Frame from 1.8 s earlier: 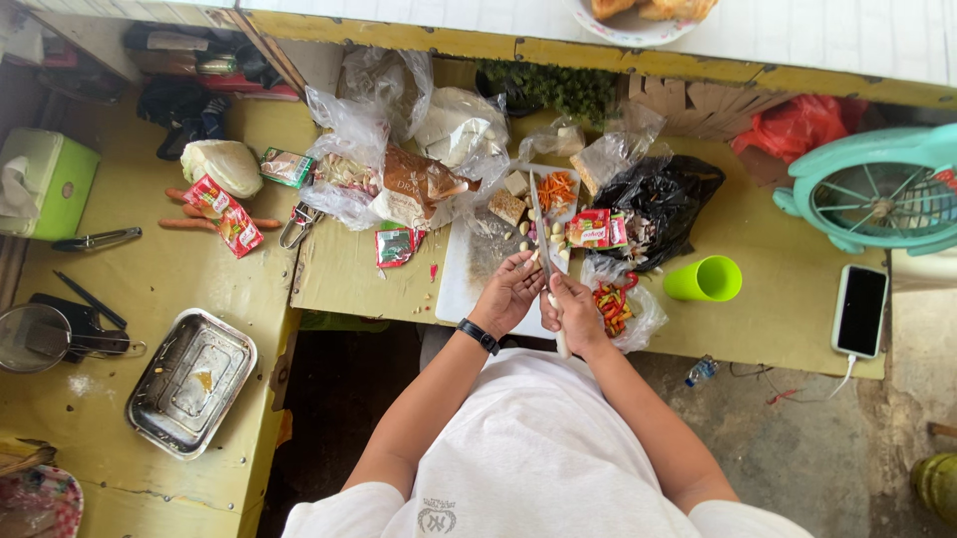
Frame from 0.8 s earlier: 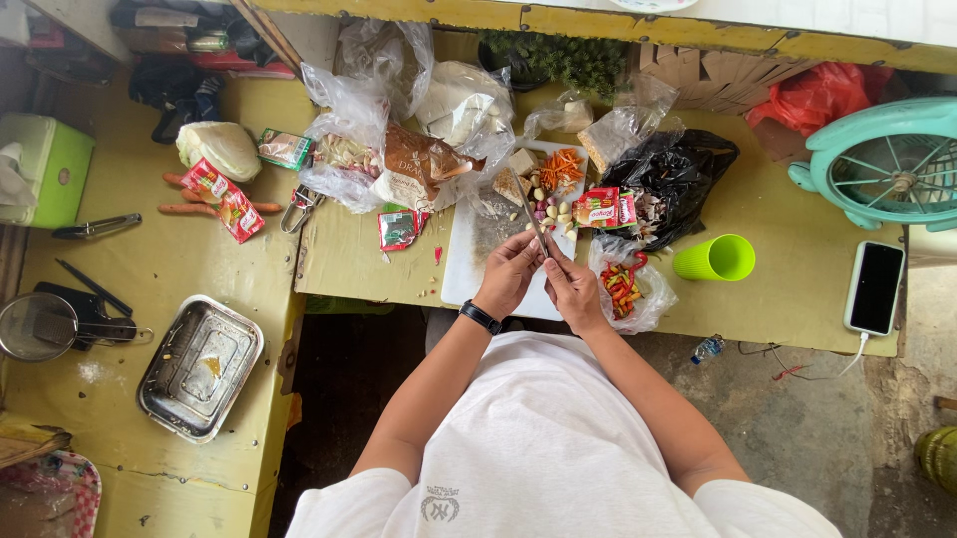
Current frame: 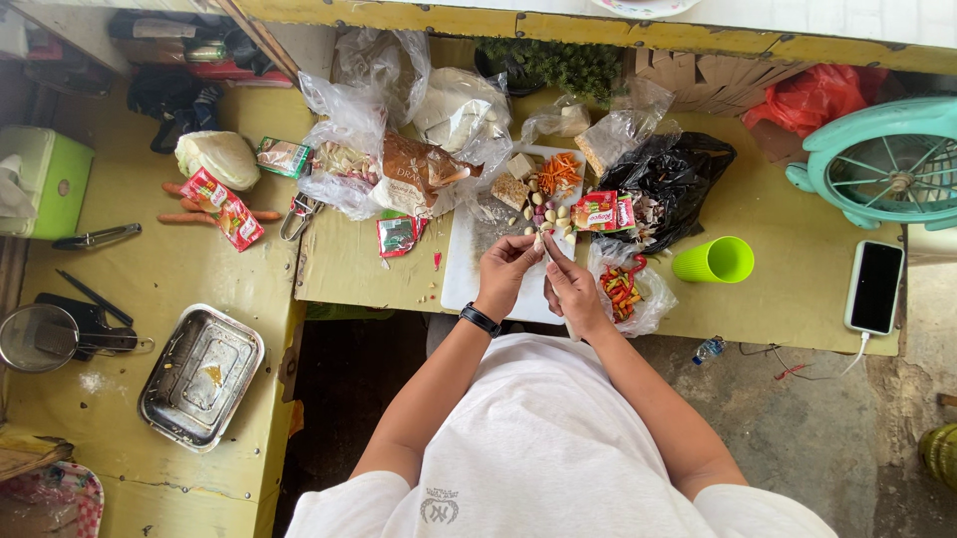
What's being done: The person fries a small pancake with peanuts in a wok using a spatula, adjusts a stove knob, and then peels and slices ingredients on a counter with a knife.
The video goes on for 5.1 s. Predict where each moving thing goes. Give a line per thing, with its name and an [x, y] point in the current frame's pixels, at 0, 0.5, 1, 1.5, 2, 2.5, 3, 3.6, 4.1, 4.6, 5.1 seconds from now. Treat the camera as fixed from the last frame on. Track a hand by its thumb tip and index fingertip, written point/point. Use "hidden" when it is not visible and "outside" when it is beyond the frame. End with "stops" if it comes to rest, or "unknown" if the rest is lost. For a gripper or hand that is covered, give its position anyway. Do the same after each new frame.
white-handled kitchen knife: [547, 257] [540, 246] [557, 247] [550, 256] [552, 250] [563, 247] [555, 243] [543, 247] [558, 245] [562, 242] [542, 248]
right hand: [549, 265]/[542, 237] [545, 267]/[542, 241] [569, 257]/[559, 275] [551, 266]/[542, 245] [566, 254]/[557, 279] [575, 249]/[563, 269] [563, 262]/[548, 243] [554, 269]/[549, 244] [566, 260]/[551, 244] [569, 257]/[549, 250] [549, 270]/[544, 240]

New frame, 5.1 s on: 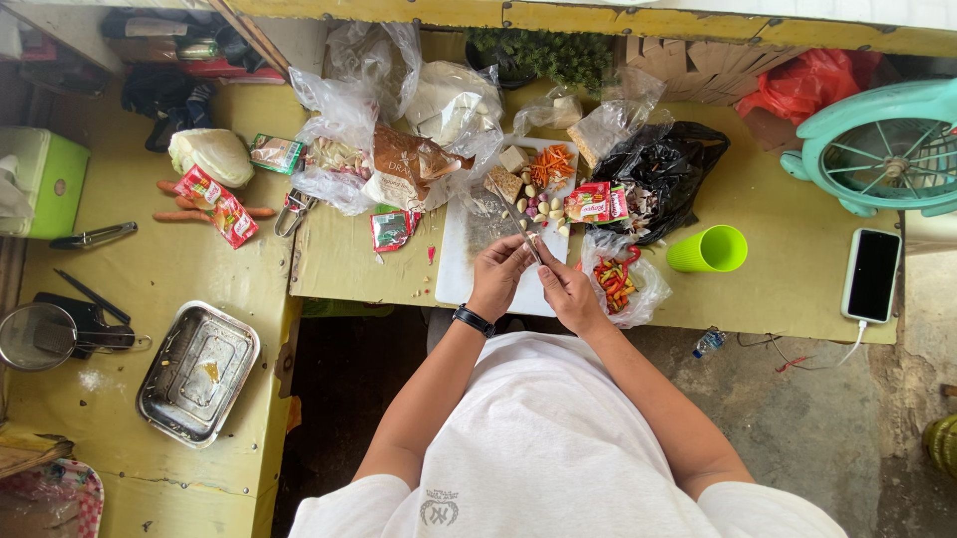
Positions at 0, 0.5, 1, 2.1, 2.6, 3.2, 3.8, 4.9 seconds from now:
white-handled kitchen knife: [534, 250] [549, 252] [546, 253] [544, 248] [543, 248] [551, 244] [546, 254] [570, 250]
right hand: [541, 271]/[536, 242] [552, 263]/[543, 242] [550, 270]/[541, 242] [552, 259]/[537, 273] [550, 262]/[533, 246] [557, 261]/[544, 242] [549, 268]/[539, 246] [580, 256]/[562, 270]

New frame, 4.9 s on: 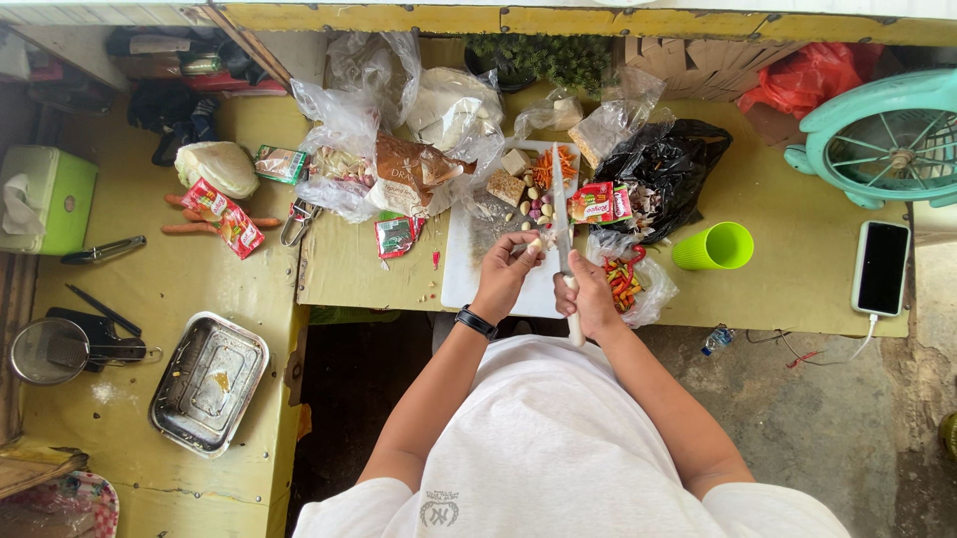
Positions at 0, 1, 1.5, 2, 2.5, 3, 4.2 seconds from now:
white-handled kitchen knife: [565, 245] [550, 253] [525, 252] [653, 200] [617, 225] [567, 251] [549, 260]
garlic clove: [535, 247] [495, 248] [488, 250] [487, 251] [489, 208] stops
left hand: [534, 249]/[535, 239] [502, 252]/[494, 247] [492, 253]/[485, 249] [494, 254]/[487, 249] [479, 236]/[479, 228] [346, 199]/[341, 195] [343, 166]/[335, 161]
right hand: [575, 251]/[558, 265] [545, 264]/[558, 241] [531, 273]/[537, 253] [640, 200]/[636, 197] [602, 234]/[614, 220] [514, 252]/[532, 240] [496, 268]/[512, 259]

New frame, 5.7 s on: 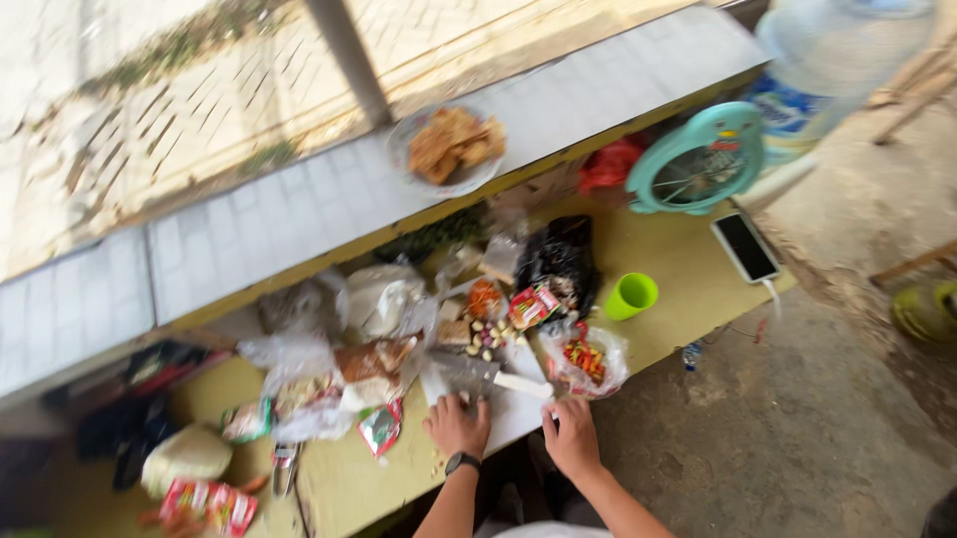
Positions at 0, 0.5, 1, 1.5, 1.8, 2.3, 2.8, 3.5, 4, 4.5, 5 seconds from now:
left hand: [481, 401]/[463, 404] [564, 422]/[549, 422] [850, 488]/[834, 489] [932, 363]/[927, 380] outside outside outside outside outside outside outside
right hand: [543, 413]/[548, 412] [680, 530]/[684, 534] outside outside outside outside outside outside outside outside outside

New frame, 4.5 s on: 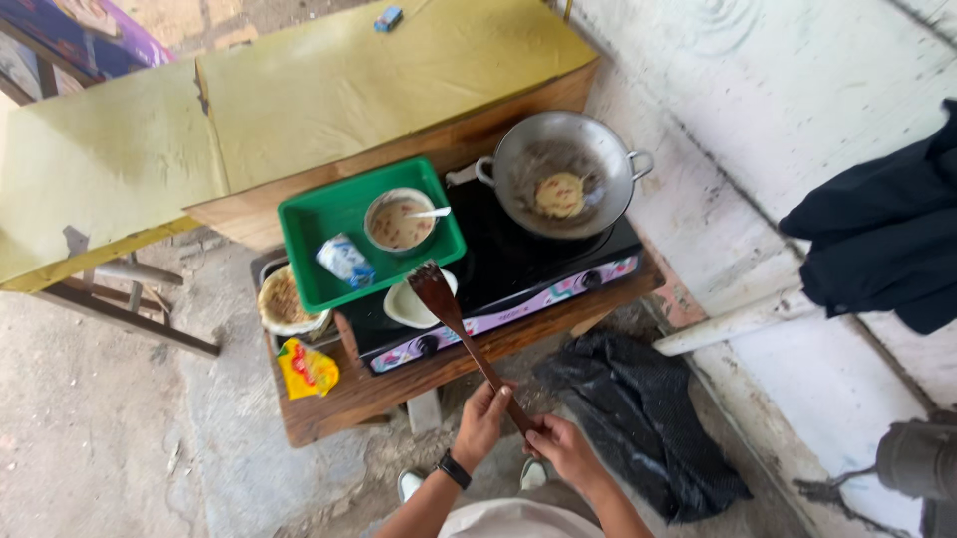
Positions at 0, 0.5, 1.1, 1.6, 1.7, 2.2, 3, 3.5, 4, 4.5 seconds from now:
small garlic clove: hidden hidden [568, 234] [555, 235] [552, 239] [545, 249] [541, 260] [538, 264] [532, 265] [536, 272]
wooden spatula: [476, 353] [622, 257] [659, 171] [637, 182] [637, 180] [618, 189] [629, 195] [636, 195] [633, 150] [603, 138]
small peanut pancake: [559, 194] [559, 194] [559, 194] [554, 182] [555, 181] [549, 178] [570, 178] [573, 174] [574, 166] [569, 174]
left hand: [507, 387]/[516, 384] [612, 337]/[612, 326] [570, 231]/[569, 229] [555, 233]/[555, 232] [553, 235]/[553, 235] [547, 247]/[547, 246] [541, 258]/[541, 257] [538, 262]/[539, 261] stops
right hand: [527, 429]/[525, 430] [639, 314]/[640, 293] [693, 186]/[683, 190] [667, 214]/[661, 206] [663, 217]/[658, 209] [640, 228]/[636, 215] [653, 239]/[651, 225] [658, 237]/[657, 225] [659, 200]/[660, 188] [625, 162]/[624, 165]

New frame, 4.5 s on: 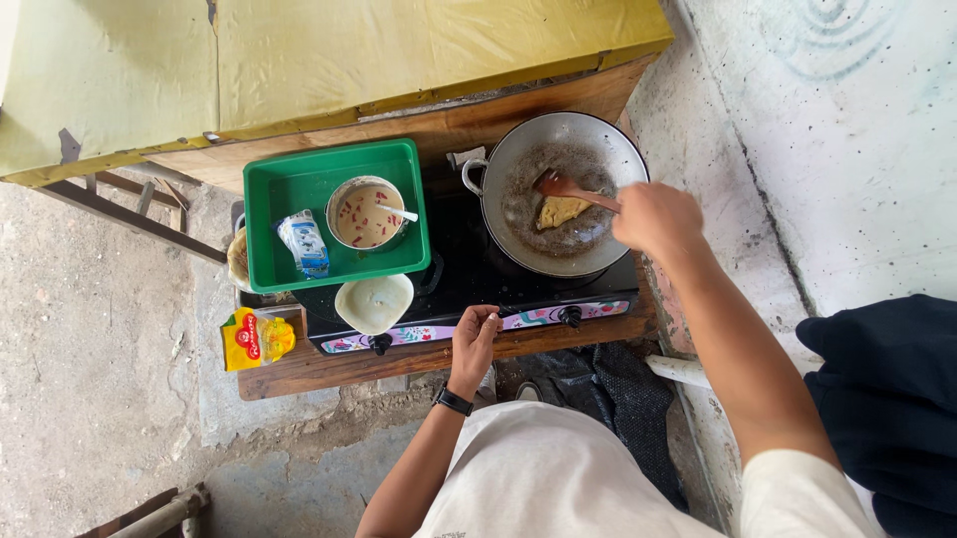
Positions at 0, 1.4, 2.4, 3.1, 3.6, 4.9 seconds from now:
wooden spatula: [595, 197] [635, 156] [646, 233] [620, 244] [601, 233] [608, 266]
small peanut pancake: [562, 211] [571, 211] [555, 213] [537, 214] [537, 212] [551, 202]
right hand: [629, 222]/[630, 221] [686, 166]/[673, 163] [693, 268]/[686, 247] [665, 280]/[656, 257] [637, 268]/[636, 248] [640, 305]/[643, 289]

